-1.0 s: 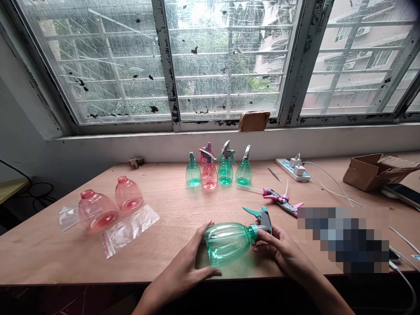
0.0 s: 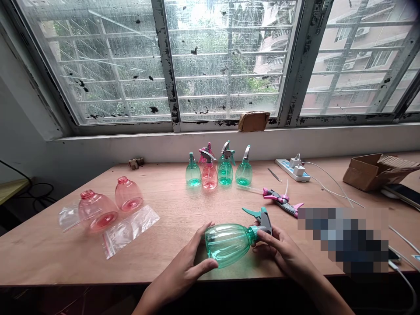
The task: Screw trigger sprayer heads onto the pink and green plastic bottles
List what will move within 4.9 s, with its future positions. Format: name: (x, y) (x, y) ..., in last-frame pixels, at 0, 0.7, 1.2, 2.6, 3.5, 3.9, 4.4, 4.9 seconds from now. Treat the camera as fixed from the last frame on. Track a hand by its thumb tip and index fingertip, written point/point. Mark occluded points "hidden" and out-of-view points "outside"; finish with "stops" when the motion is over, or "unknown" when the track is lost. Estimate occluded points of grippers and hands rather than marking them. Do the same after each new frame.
left hand: (216, 262)/(211, 224) (218, 274)/(212, 224) (216, 260)/(211, 222) (216, 260)/(209, 221) (216, 266)/(211, 224) (214, 258)/(209, 222) (217, 269)/(213, 227) (217, 267)/(212, 225)

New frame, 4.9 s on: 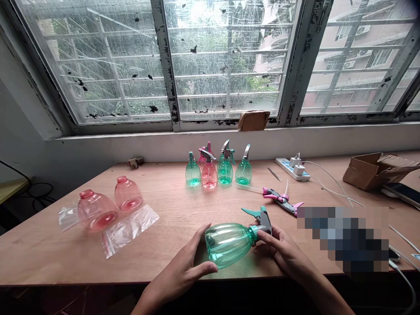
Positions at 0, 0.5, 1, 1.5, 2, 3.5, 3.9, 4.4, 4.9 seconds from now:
green spray bottle with trigger head: (231, 244) (231, 244) (231, 244) (231, 245) (232, 244) (226, 223) (232, 190) (228, 177) (228, 178)
left hand: (217, 266)/(211, 224) (218, 269)/(213, 226) (218, 273)/(213, 226) (216, 273)/(212, 226) (216, 273)/(214, 227) (218, 257)/(218, 231) (219, 259)/(220, 234) (198, 233)/(194, 214) (142, 184)/(128, 178)
right hand: (258, 231)/(252, 226) (256, 235)/(252, 227) (256, 233)/(252, 226) (256, 232)/(251, 230) (255, 231)/(252, 236) (229, 239)/(234, 211) (233, 195)/(238, 183) (229, 182)/(237, 169) (240, 195)/(243, 181)

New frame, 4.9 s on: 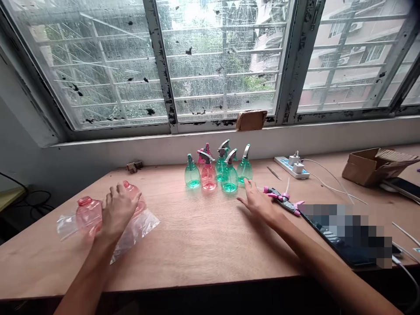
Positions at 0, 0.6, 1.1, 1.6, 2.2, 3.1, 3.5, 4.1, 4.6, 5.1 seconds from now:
pink plastic bottle: (132, 199) (202, 232) (212, 230) (210, 232) (215, 235) (227, 247) (228, 244) (229, 241) stops
pink and gray trigger sprayer head: (276, 194) (265, 206) (267, 227) (292, 226) (294, 229) (269, 236) (269, 233) (270, 233) (272, 234) (275, 235)
left hand: (141, 190)/(127, 183) (204, 237)/(194, 212) (218, 254)/(203, 223) (208, 245)/(199, 222) (207, 250)/(199, 223) (217, 268)/(213, 230) (220, 270)/(212, 224) (212, 251)/(209, 223) (213, 254)/(206, 222) (218, 265)/(211, 225)
right hand: (241, 196)/(242, 181) (266, 211)/(259, 206) (260, 233)/(263, 222) (310, 215)/(283, 218) (310, 213)/(283, 222) (264, 236)/(259, 237) (261, 243)/(257, 235) (264, 241)/(259, 236) (264, 241)/(258, 233) (264, 244)/(258, 234)

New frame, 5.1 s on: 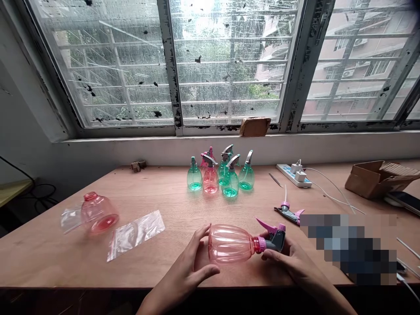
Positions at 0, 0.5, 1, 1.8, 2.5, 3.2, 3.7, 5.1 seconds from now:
left hand: (216, 267)/(211, 226) (214, 264)/(208, 225) (211, 253)/(209, 228) (212, 257)/(211, 229) (215, 264)/(211, 229) (210, 255)/(209, 228) (216, 272)/(212, 231) (214, 265)/(210, 229)

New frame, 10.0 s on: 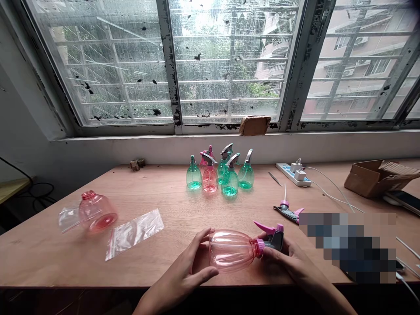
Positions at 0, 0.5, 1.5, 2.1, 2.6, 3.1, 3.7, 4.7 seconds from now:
left hand: (215, 271)/(211, 230) (216, 276)/(211, 229) (216, 280)/(211, 229) (215, 273)/(211, 230) (214, 266)/(211, 230) (216, 276)/(212, 231) (215, 276)/(211, 231) (213, 268)/(212, 230)

